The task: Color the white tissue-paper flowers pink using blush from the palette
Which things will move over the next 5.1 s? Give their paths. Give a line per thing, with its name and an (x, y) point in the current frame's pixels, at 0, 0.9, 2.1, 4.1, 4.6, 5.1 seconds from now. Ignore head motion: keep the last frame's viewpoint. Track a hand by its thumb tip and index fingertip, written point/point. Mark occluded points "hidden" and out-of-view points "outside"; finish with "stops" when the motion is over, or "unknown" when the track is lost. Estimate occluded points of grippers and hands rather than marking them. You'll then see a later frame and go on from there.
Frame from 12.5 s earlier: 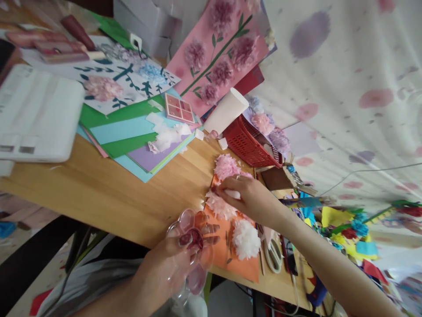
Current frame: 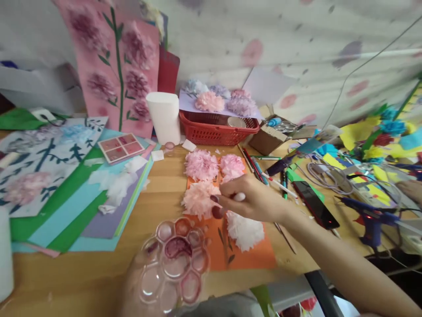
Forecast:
clear flower-shaped blush palette: hidden (172, 296) hidden hidden hidden (149, 270)
white-handled makeup brush: (228, 204) (216, 247) (220, 207) (200, 169) (180, 168) (192, 230)
right hand: (214, 195)/(237, 205) (210, 236)/(225, 258) (221, 193)/(238, 214) (183, 159)/(200, 175) (165, 160)/(184, 177) (186, 220)/(199, 238)

